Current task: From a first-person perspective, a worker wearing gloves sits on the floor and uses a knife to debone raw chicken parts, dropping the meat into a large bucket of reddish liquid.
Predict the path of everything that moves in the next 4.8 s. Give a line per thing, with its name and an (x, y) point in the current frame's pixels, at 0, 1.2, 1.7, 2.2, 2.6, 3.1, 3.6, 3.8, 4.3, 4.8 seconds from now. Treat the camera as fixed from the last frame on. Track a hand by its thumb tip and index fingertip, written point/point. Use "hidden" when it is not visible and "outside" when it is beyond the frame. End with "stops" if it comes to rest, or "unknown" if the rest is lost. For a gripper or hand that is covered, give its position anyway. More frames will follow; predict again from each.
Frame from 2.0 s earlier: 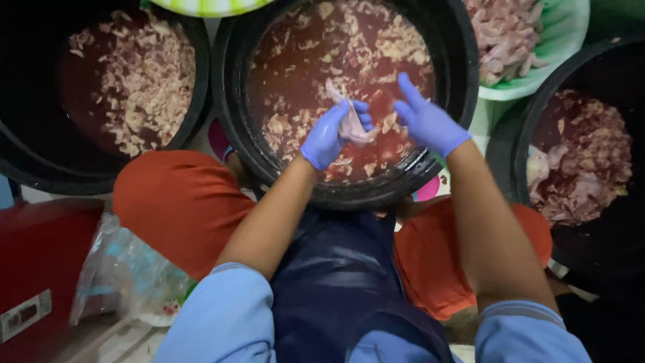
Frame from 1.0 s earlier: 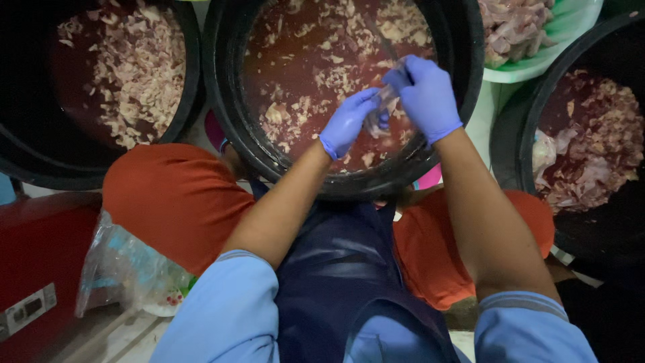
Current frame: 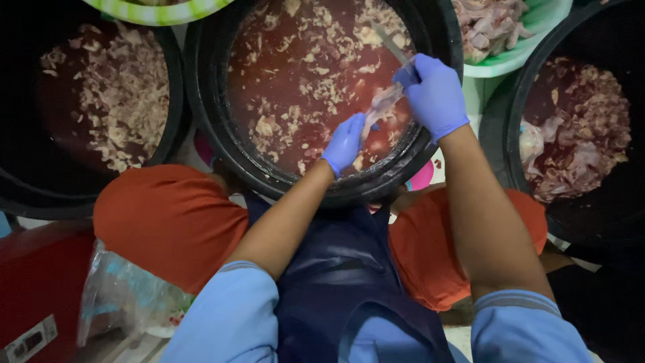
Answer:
green-handled knife: (407, 65) (525, 36) (471, 49) (400, 76) (373, 116) (402, 64) (387, 94) (394, 114) (356, 91) (407, 53)
raw chicken piece: hidden hidden (342, 146) (356, 110) (356, 98) (355, 100) (349, 103) (345, 98) (341, 103) (337, 99)
left hand: (363, 119)/(378, 128) (347, 176)/(341, 166) (357, 150)/(348, 143) (349, 106)/(366, 106) (359, 119)/(362, 89) (351, 127)/(358, 99) (347, 107)/(353, 107) (345, 107)/(349, 95) (344, 105)/(345, 90) (338, 106)/(337, 95)
right hand: (413, 88)/(412, 84) (512, 33)/(520, 48) (464, 64)/(469, 54) (400, 89)/(400, 80) (361, 129)/(360, 78) (397, 79)/(389, 60) (366, 93)/(359, 83) (373, 93)/(361, 67) (347, 110)/(346, 84) (403, 62)/(409, 69)

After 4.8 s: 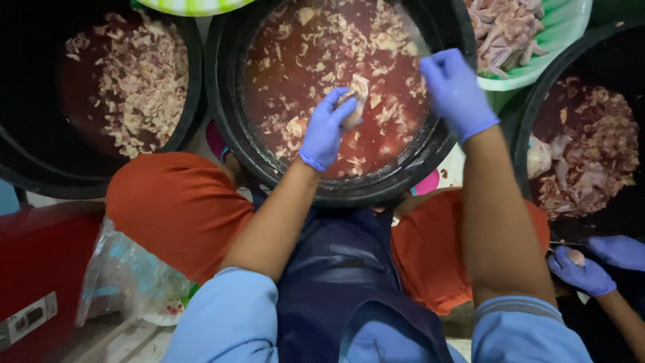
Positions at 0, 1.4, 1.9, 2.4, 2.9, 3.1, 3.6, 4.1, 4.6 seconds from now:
green-handled knife: (427, 58) (371, 113) (391, 110) (400, 110) (407, 82) (417, 73) (410, 75) (397, 73) (404, 69)
raw chicken piece: (355, 100) (347, 96) (352, 94) (345, 95) (312, 37) hidden hidden hidden hidden
left hand: (355, 106)/(354, 95) (350, 105)/(354, 97) (355, 108)/(358, 105) (336, 95)/(343, 105) (300, 29)/(311, 64) outside/(293, 16) (292, 120)/(284, 119) (399, 151)/(381, 128) (297, 148)/(286, 125)
right hand: (424, 66)/(428, 74) (366, 124)/(363, 67) (378, 95)/(365, 71) (382, 102)/(377, 69) (406, 69)/(397, 45) (418, 59)/(404, 37) (406, 71)/(399, 46) (392, 75)/(386, 52) (398, 77)/(394, 52)

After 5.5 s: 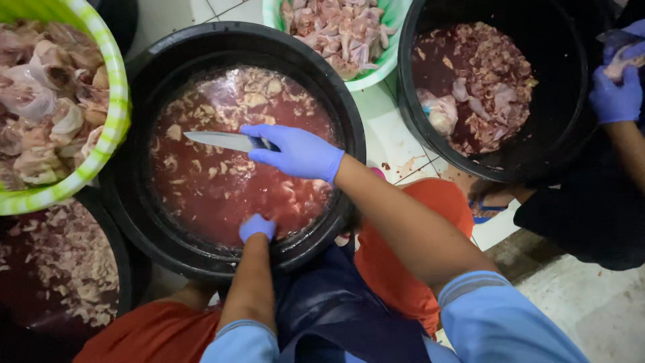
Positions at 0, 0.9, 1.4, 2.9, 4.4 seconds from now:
green-handled knife: (256, 144) (256, 165) (278, 168) (266, 201) (257, 199)
raw chicken wing: hidden (270, 189) (247, 162) (238, 184) (244, 196)
left hand: (280, 221)/(264, 226) (268, 190)/(267, 173) (265, 172)/(246, 150) (251, 187)/(252, 182) (258, 202)/(260, 201)
right hand: (246, 163)/(245, 140) (253, 178)/(252, 164) (264, 168)/(246, 156) (244, 195)/(241, 189) (247, 203)/(252, 195)

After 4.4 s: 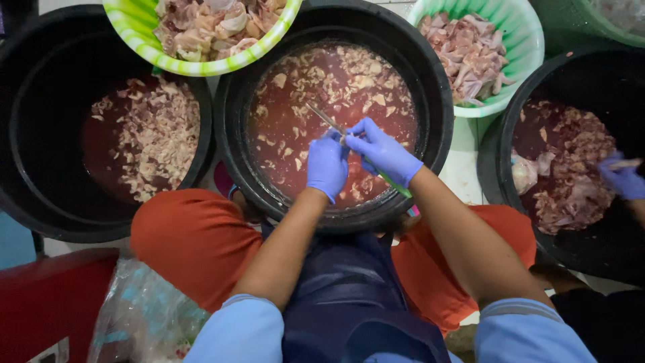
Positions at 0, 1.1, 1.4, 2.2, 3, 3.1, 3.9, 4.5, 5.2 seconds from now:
green-handled knife: (355, 146) (392, 145) (375, 152) (357, 123) (398, 100) (409, 95) (510, 72) (493, 84) (384, 144)
raw chicken wing: (343, 140) (341, 148) (337, 131) (351, 141) (366, 129) (380, 120) hidden hidden hidden
raw chicken piece: hidden hidden hidden hidden hidden hidden hidden (342, 168) (346, 127)
left hand: (348, 152)/(349, 154) (337, 137)/(346, 136) (328, 127)/(337, 119) (357, 151)/(365, 151) (354, 154)/(350, 158) (348, 161)/(351, 171) (344, 201)/(333, 192) (353, 175)/(348, 160) (354, 139)/(351, 121)
right hand: (346, 144)/(351, 142) (377, 120)/(369, 106) (357, 141)/(357, 113) (347, 140)/(366, 140) (391, 111)/(401, 120) (398, 106)/(408, 114) (494, 73)/(491, 63) (472, 89)/(481, 95) (361, 130)/(350, 113)

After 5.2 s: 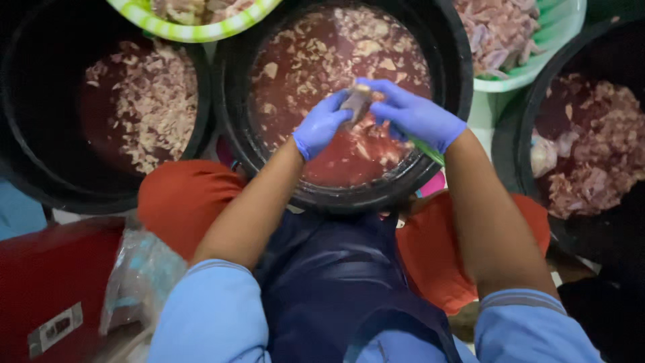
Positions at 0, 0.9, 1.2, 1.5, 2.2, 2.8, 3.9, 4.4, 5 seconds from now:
green-handled knife: (398, 126) (351, 87) (347, 85) (345, 83) (364, 98) (335, 79) (374, 91) (378, 75) (383, 76)
raw chicken piece: (357, 104) (328, 73) (317, 70) (311, 83) (325, 78) (322, 83) (325, 79) (325, 63) hidden
left hand: (365, 117)/(363, 96) (333, 85)/(332, 68) (327, 96)/(318, 61) (331, 85)/(340, 70) (322, 84)/(333, 78) (336, 87)/(344, 77) (324, 92)/(336, 72) (315, 80)/(323, 57) (296, 44)/(289, 18)
right hand: (373, 110)/(363, 90) (350, 88)/(346, 69) (345, 81)/(345, 75) (342, 79)/(330, 68) (352, 87)/(341, 64) (334, 92)/(331, 65) (364, 68)/(358, 47) (371, 65)/(362, 54) (379, 68)/(367, 58)

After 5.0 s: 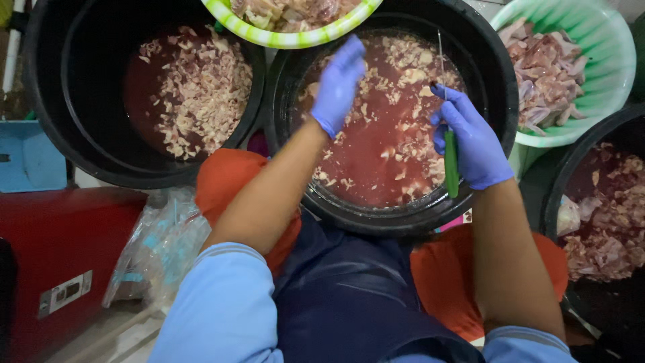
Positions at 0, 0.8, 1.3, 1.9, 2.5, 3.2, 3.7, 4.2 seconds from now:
green-handled knife: (446, 116) (466, 116) (481, 116) (489, 120) (444, 142) (438, 140) (425, 135) (392, 171)
raw chicken piece: hidden hidden hidden (373, 159) (397, 154) (407, 154) (393, 154) (378, 153)
left hand: (363, 68)/(361, 43) (396, 161)/(387, 151) (380, 162)/(380, 134) (367, 165)/(369, 164) (401, 152)/(404, 142) (400, 143)/(405, 139) (368, 192)/(363, 185) (378, 146)/(384, 136)
right hand: (446, 109)/(433, 96) (452, 127)/(465, 103) (471, 128)/(483, 100) (477, 131)/(491, 102) (435, 152)/(438, 135) (421, 144)/(423, 149) (412, 150)/(416, 150) (387, 187)/(396, 186)

